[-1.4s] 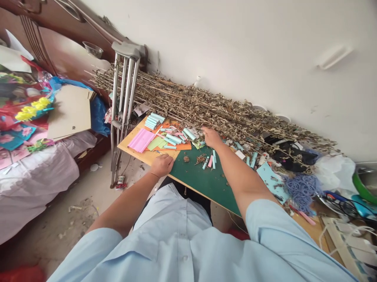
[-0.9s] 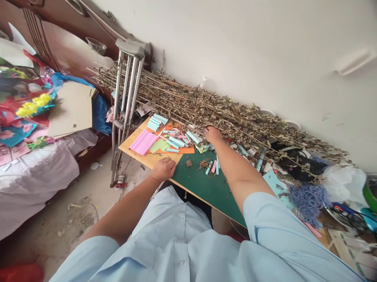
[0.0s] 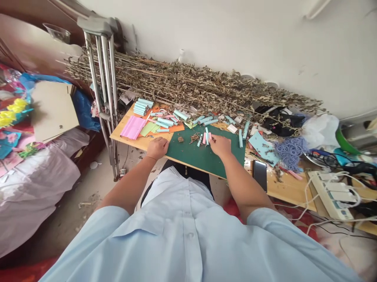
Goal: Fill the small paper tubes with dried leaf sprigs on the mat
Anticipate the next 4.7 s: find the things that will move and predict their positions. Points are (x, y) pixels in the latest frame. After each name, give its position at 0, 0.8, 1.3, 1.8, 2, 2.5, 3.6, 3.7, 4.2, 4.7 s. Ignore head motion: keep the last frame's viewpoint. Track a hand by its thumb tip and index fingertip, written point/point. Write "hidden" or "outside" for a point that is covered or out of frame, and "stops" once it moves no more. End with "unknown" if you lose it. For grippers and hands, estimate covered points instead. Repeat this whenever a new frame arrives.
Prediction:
light blue paper tube: (207, 141) (207, 141) (207, 141) (207, 141) (207, 141) (200, 139) (216, 166) (215, 164) (207, 159) (206, 161)
pink paper tube: (204, 139) (200, 132) stops
light blue paper tube: (200, 140) (195, 135) (193, 132) (195, 137) stops
clump of dried leaves: (195, 138) (189, 138) (202, 135) (216, 132) (215, 134) hidden (217, 136) stops
left hand: (168, 142)/(166, 146) (168, 142)/(166, 146) (168, 142)/(166, 146) (168, 142)/(166, 146) (168, 142)/(166, 146) (168, 142)/(166, 144) (205, 163)/(205, 161) (205, 160)/(206, 158) stops
right hand: (210, 140)/(211, 140) (192, 140)/(188, 135) (190, 138)/(186, 138) (219, 134)/(215, 130) (217, 135)/(212, 130) (204, 141)/(201, 135) (209, 164)/(210, 157) (219, 161)/(218, 155) (234, 158)/(233, 156) (236, 158)/(235, 156)

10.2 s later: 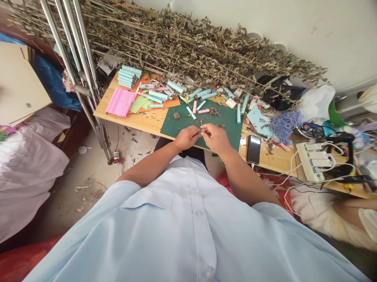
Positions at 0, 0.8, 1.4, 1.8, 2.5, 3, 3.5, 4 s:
right hand: (204, 134)/(199, 128) (202, 134)/(196, 133) (200, 134)/(199, 132) (200, 134)/(198, 137) (198, 132)/(200, 134) (201, 136)/(198, 138) (208, 132)/(205, 132) (226, 133)/(224, 132)

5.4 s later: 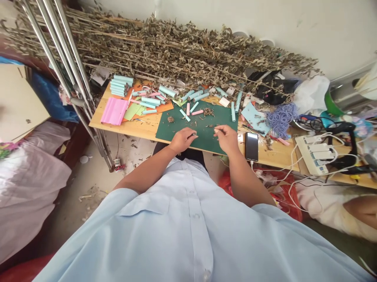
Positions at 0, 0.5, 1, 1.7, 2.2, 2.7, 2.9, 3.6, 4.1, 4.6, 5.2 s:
dried leaf sprig: (215, 129) (196, 136) (196, 136) hidden hidden hidden hidden hidden hidden hidden hidden
dried leaf sprig: hidden hidden hidden hidden hidden hidden hidden hidden hidden (217, 128) (196, 129)
right hand: (215, 131)/(214, 130) (198, 135)/(196, 136) (198, 135)/(196, 135) (199, 135)/(196, 135) (198, 138)/(192, 135) (195, 137)/(194, 133) (195, 134)/(195, 136) (198, 138)/(196, 138) (205, 131)/(202, 129) (219, 127)/(214, 126) (200, 131)/(199, 129)

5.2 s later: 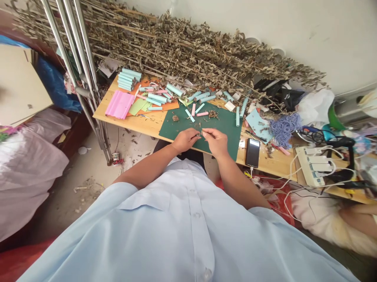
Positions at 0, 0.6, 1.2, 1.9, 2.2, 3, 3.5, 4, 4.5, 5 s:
right hand: (204, 132)/(203, 129) (201, 134)/(199, 134) (201, 135)/(198, 138) (202, 136)/(199, 138) (202, 136)/(199, 132) (202, 137)/(201, 129) (199, 136)/(201, 128) (199, 139)/(198, 134) (197, 136)/(199, 135) (199, 132)/(201, 133)

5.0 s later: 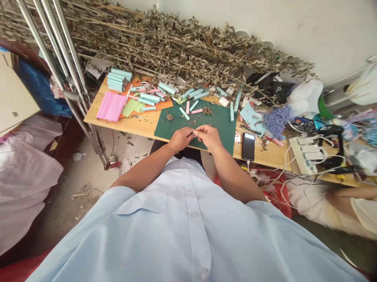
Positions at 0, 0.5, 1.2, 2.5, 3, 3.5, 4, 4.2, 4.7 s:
right hand: (195, 131)/(197, 131) (218, 129)/(215, 128) (197, 132)/(195, 133) (196, 134)/(197, 133) (196, 135)/(197, 132) (200, 131)/(202, 128) (218, 134)/(216, 131) (215, 133)/(214, 132) (202, 131)/(201, 131)

